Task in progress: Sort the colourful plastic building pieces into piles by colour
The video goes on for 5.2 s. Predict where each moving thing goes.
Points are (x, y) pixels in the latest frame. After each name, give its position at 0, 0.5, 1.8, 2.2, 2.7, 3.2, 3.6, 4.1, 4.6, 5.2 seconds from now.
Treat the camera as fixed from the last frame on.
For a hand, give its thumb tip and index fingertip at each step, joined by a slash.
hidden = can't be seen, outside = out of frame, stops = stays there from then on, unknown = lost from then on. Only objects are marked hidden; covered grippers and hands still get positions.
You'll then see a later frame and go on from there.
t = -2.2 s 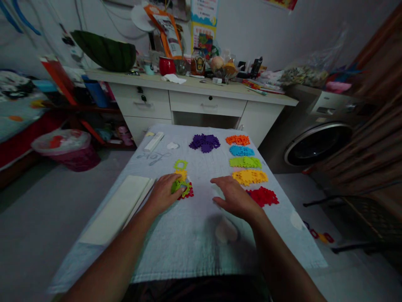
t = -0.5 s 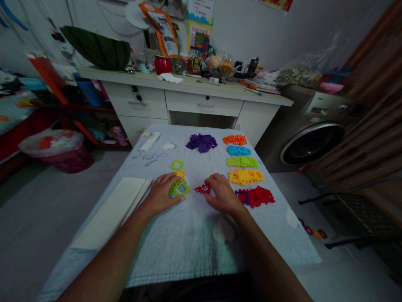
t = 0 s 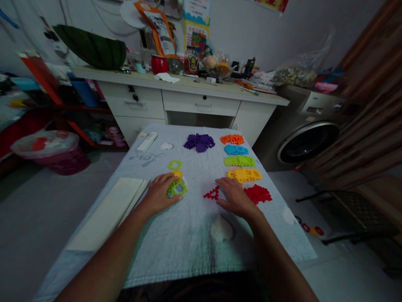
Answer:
red triangle piece: (212, 194) (212, 194) (212, 194) (212, 194) (229, 180) (236, 193) hidden hidden hidden hidden
purple square piece: (237, 195) (234, 195) (204, 142) hidden hidden hidden hidden hidden hidden hidden
green piece with round hole: (179, 189) (179, 189) (179, 189) (179, 189) (179, 189) (179, 189) (179, 189) (179, 187) (192, 181) (235, 158)
left hand: (180, 195)/(179, 180) (180, 195)/(179, 180) (179, 195)/(179, 180) (179, 193)/(179, 179) (179, 192)/(179, 180) (179, 192)/(179, 180) (177, 193)/(176, 176) (175, 193)/(174, 178) (175, 192)/(175, 177) (170, 192)/(174, 178)
right hand: (220, 200)/(216, 182) (237, 203)/(230, 190) (203, 138)/(203, 136) (208, 186)/(204, 179) (231, 187)/(225, 183) (239, 192)/(236, 194) (220, 190)/(216, 185) (184, 194)/(180, 190) (198, 176)/(195, 179) (238, 154)/(237, 159)

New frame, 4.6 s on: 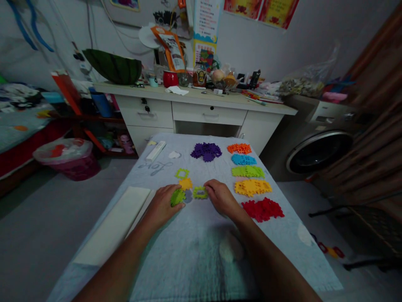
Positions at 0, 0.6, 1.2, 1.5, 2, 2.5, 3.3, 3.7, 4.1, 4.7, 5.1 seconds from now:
green piece with round hole: (200, 193) (243, 169) hidden hidden hidden hidden hidden hidden hidden hidden hidden
solid green piece: (178, 197) (177, 197) (183, 197) (179, 200) (237, 168) (253, 170) hidden hidden hidden hidden hidden
solid yellow piece: (185, 184) (185, 184) (185, 184) (185, 184) (185, 184) (185, 184) (185, 184) (184, 185) (199, 184) (264, 180) (262, 183)
left hand: (182, 203)/(182, 188) (177, 203)/(182, 188) (178, 197)/(181, 183) (173, 192)/(178, 182) (176, 194)/(178, 182) (177, 195)/(178, 183) (177, 196)/(179, 185) (175, 194)/(175, 181) stops
right hand: (206, 187)/(203, 190) (246, 164)/(245, 169) (193, 198)/(190, 184) (182, 207)/(183, 203) (241, 166)/(238, 165) (254, 167)/(253, 166) (241, 164)/(238, 162) (187, 194)/(184, 184) (203, 179)/(200, 181) (268, 177)/(264, 176) (264, 178)/(260, 179)

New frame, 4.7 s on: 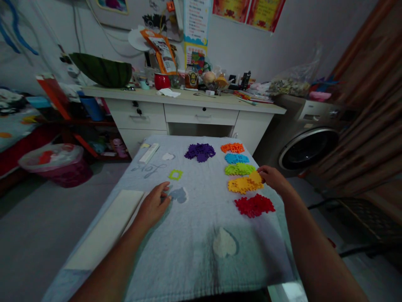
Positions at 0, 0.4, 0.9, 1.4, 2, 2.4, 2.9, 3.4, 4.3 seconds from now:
green square frame piece: (176, 175) (176, 175) (176, 175) (175, 175) (218, 155) (248, 163) (249, 168) hidden hidden
folded white paper: (107, 228) (107, 228) (107, 228) (107, 228) (107, 228) (107, 228) (107, 228) (107, 228) (116, 225)
left hand: (170, 196)/(169, 183) (171, 196)/(170, 183) (171, 197)/(171, 185) (169, 195)/(172, 190) (170, 194)/(173, 190) (171, 193)/(172, 190) (171, 193)/(173, 190) (171, 193)/(173, 190) (131, 206)/(125, 198)
right hand: (259, 174)/(256, 174) (256, 176)/(252, 177) (236, 172)/(233, 172) (175, 182)/(176, 171) (222, 154)/(219, 159) (253, 161)/(252, 162) (253, 166)/(252, 167) (243, 171)/(240, 170) (202, 201)/(199, 197)

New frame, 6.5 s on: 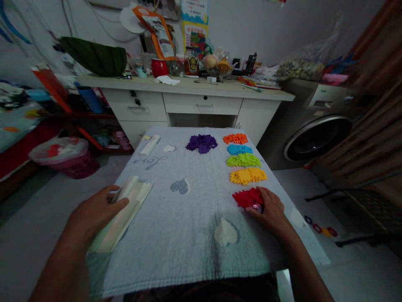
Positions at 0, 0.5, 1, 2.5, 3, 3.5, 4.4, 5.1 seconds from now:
folded white paper: (121, 216) (120, 214) (116, 214) (112, 214) (118, 214) (125, 205) (115, 208) (115, 215)
bunch of red pieces: (248, 199) (218, 199) (192, 181) (188, 174) (194, 177) (197, 177) (197, 177) (201, 176)
bunch of yellow pieces: (248, 175) (248, 175) (248, 175) (248, 175) (248, 175) (248, 175) (248, 175) (238, 176)
left hand: (125, 196)/(118, 190) (118, 195)/(117, 192) (112, 193)/(115, 191) (93, 192)/(92, 198) (114, 197)/(113, 187) (132, 200)/(129, 192) (144, 208)/(141, 196) (200, 192)/(193, 167)
right hand: (248, 206)/(256, 188) (218, 208)/(225, 187) (194, 188)/(199, 168) (195, 182)/(194, 167) (205, 183)/(205, 169) (216, 202)/(216, 184) (223, 203)/(218, 184) (239, 170)/(240, 162)

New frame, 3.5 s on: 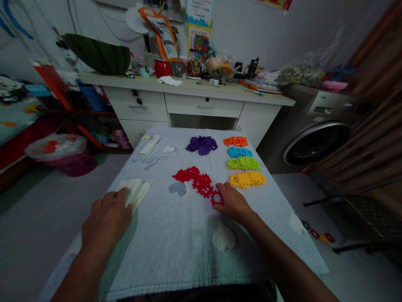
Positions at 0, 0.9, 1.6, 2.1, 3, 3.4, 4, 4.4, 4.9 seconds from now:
folded white paper: (122, 206) (113, 209) (111, 215) stops
bunch of red pieces: (197, 180) (197, 180) (201, 178) (206, 180) (191, 185) (193, 187) stops
bunch of yellow pieces: (247, 180) (247, 180) (238, 180) (233, 180) (199, 174) (200, 176) (203, 178) (195, 176) (201, 178)
left hand: (129, 201)/(127, 192) (141, 209)/(139, 197) (199, 194)/(193, 169) (204, 198)/(198, 177) (197, 186)/(191, 170) (189, 178)/(186, 168) (204, 191)/(204, 183) (187, 181)/(186, 175) (191, 183)/(186, 173)
right hand: (215, 205)/(216, 186) (223, 207)/(218, 187) (239, 173)/(241, 165) (231, 184)/(241, 170) (207, 179)/(212, 163) (245, 181)/(245, 175) (236, 179)/(239, 173) (201, 183)/(200, 172) (243, 157)/(245, 155)

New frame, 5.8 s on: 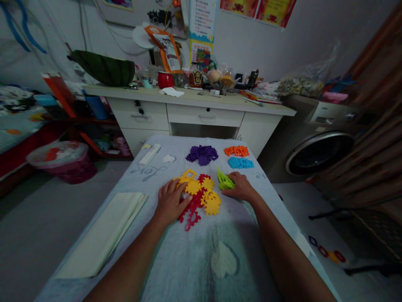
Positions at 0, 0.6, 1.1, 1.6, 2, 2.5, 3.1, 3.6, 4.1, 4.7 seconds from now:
bunch of red pieces: (193, 206) (193, 206) (186, 221) (183, 225) (189, 213) (190, 218) (194, 222) (193, 219) (191, 223) (191, 223)
bunch of yellow pieces: (201, 191) (185, 180) (190, 180) (196, 184) (190, 181) (190, 182) (205, 190) (202, 189) (205, 193) (208, 195)
bunch of green pieces: (225, 181) (190, 191) (189, 200) (188, 205) (202, 194) (200, 199) (207, 191) (205, 197) (202, 195) (206, 195)
left hand: (189, 196)/(187, 184) (176, 188)/(177, 176) (186, 190)/(184, 180) (180, 185)/(185, 179) (185, 192)/(183, 178) (187, 194)/(188, 185) (199, 203)/(200, 195) (192, 196)/(196, 190) (190, 195)/(190, 187) (187, 193)/(182, 182)
right hand: (224, 191)/(226, 177) (189, 201)/(190, 181) (199, 198)/(198, 193) (184, 216)/(183, 193) (215, 191)/(210, 185) (199, 206)/(200, 186) (219, 180)/(224, 177) (212, 182)/(209, 179) (215, 183)/(210, 179) (233, 166)/(238, 161)

